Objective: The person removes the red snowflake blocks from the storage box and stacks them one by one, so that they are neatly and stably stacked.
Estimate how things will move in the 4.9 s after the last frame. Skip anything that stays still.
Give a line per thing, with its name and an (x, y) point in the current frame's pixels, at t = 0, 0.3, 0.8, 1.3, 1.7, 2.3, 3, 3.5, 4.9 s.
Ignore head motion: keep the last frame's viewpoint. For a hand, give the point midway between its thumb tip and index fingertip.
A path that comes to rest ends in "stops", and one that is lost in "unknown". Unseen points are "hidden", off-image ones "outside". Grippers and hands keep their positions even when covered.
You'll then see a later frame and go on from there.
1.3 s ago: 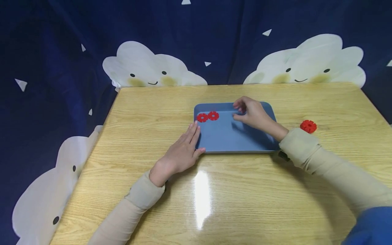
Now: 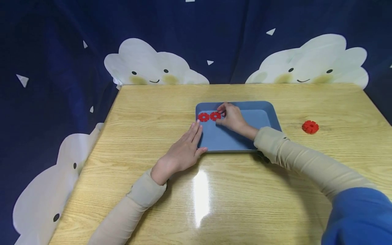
red snowflake block: (215, 116) (216, 117) (220, 117) (231, 111) (244, 108) (274, 108) (310, 121) (313, 125) hidden
right hand: (218, 116) (218, 117) (222, 115) (234, 110) (248, 107) (280, 107) (316, 119) (317, 124) (290, 112)

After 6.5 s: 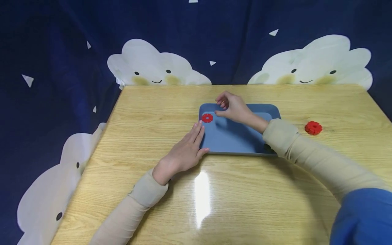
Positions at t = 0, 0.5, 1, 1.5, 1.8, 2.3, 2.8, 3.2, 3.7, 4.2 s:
red snowflake block: (207, 118) (207, 118) (207, 118) (208, 120) (208, 120) (211, 119) (224, 109) (245, 107) (278, 110) (308, 119)
right hand: (218, 107) (211, 117) (210, 118) (209, 119) (209, 119) (213, 117) (226, 109) (248, 106) (281, 110) (311, 118)

